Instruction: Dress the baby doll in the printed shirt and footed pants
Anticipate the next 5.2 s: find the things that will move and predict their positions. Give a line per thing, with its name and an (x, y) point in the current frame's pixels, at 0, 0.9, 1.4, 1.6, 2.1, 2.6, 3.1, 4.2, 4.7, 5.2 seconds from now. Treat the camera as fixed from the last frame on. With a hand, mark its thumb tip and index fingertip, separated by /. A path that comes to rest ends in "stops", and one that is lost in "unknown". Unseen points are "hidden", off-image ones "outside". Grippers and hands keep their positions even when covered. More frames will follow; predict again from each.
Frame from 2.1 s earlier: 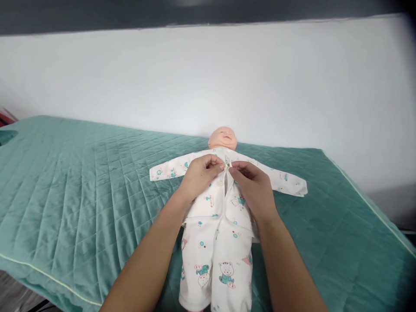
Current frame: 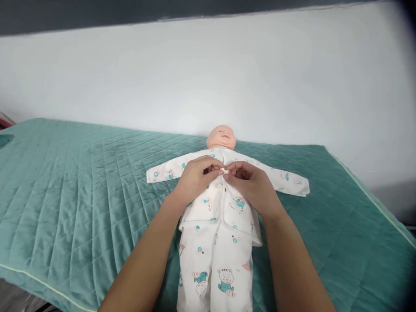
left hand: (221, 171)/(226, 169) (222, 168)/(220, 166) (220, 168)/(224, 169) (222, 168)/(225, 166) (218, 173)/(222, 166) (220, 171)/(219, 164) (217, 166)/(226, 166) (222, 187)/(218, 189) stops
right hand: (224, 174)/(226, 171) (225, 172)/(225, 165) (225, 172)/(226, 167) (224, 173)/(226, 167) (225, 174)/(224, 165) (223, 174)/(223, 166) (232, 167)/(232, 163) (223, 184)/(239, 194) (222, 179)/(233, 198) (224, 177)/(226, 195)

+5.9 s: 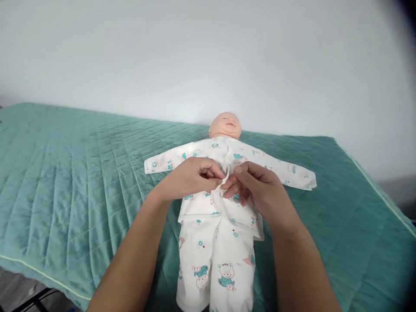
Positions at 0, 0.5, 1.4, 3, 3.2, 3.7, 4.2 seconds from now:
white printed baby shirt: (221, 187) (221, 187) (223, 186) (221, 168) stops
left hand: (219, 184)/(223, 183) (216, 183)/(226, 177) (226, 172)/(217, 187) (144, 163)/(147, 143) (143, 159)/(146, 141) (147, 160)/(152, 149) (147, 161)/(153, 151)
right hand: (233, 166)/(235, 182) (231, 166)/(234, 180) (244, 162)/(242, 167) (305, 187)/(314, 175) (302, 181)/(305, 172) (312, 183)/(304, 177) (302, 182)/(307, 170)

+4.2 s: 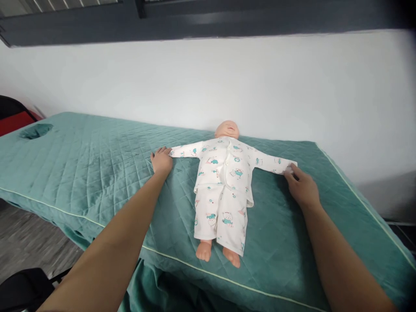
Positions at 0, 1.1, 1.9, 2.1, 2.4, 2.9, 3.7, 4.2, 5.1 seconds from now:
white printed baby pants: (221, 215) (221, 215) (218, 211) (217, 210) (215, 213) (218, 212) (221, 217) (222, 205) (222, 205)
left hand: (168, 156)/(171, 149) (176, 197)/(179, 188) (193, 234)/(196, 233) (191, 236)/(193, 238) (186, 238)/(187, 242) (209, 252)/(213, 244) (185, 241)/(187, 232) (203, 160)/(206, 162) (211, 160)/(210, 148)
right hand: (285, 171)/(290, 164) (283, 171)/(287, 166) (216, 250)/(212, 242) (217, 238)/(212, 235) (215, 246)/(211, 247) (240, 257)/(243, 242) (251, 264)/(249, 249) (253, 168)/(250, 175) (249, 162)/(244, 158)

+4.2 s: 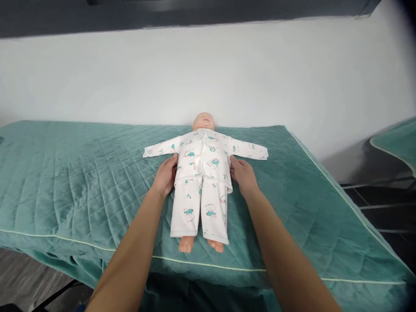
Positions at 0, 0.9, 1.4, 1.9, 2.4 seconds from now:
left hand: (180, 154)/(184, 156) (188, 153)/(187, 142) (164, 147)/(171, 145) (137, 143)/(147, 142) (142, 144)/(143, 143)
right hand: (229, 155)/(228, 163) (225, 150)/(221, 147) (242, 146)/(231, 149) (279, 146)/(271, 141) (214, 136)/(214, 129)

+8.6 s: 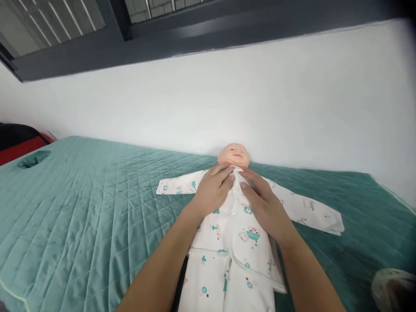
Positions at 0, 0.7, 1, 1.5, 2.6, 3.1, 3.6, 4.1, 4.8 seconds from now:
left hand: (233, 176)/(237, 169) (232, 175)/(241, 171) (233, 177)/(240, 169) (231, 182)/(236, 182) (234, 193)/(238, 189) (233, 190)/(238, 189) (235, 192)/(235, 191) (229, 206)/(233, 207) (229, 219)/(226, 220)
right hand: (242, 183)/(238, 174) (239, 186)/(230, 176) (239, 184)/(237, 173) (244, 191)/(240, 190) (244, 207)/(234, 193) (243, 206)/(233, 192) (241, 206)/(237, 194) (246, 214)/(246, 211) (233, 221)/(234, 220)

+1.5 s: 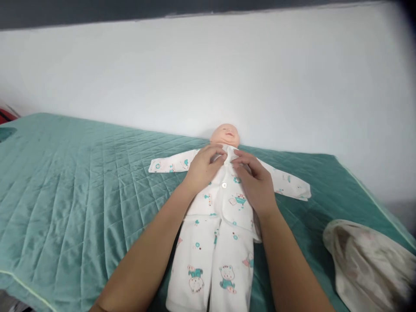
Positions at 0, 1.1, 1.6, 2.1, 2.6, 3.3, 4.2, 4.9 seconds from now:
left hand: (225, 155)/(229, 156) (227, 165)/(231, 162) (227, 162)/(231, 162) (228, 164)/(228, 164) (223, 176)/(226, 177) (222, 187)/(220, 188) stops
right hand: (236, 163)/(232, 163) (236, 176)/(227, 165) (235, 176)/(227, 164) (234, 176)/(230, 166) (237, 182)/(237, 180) (226, 188)/(227, 188) (224, 191)/(224, 193) (227, 187)/(227, 187)

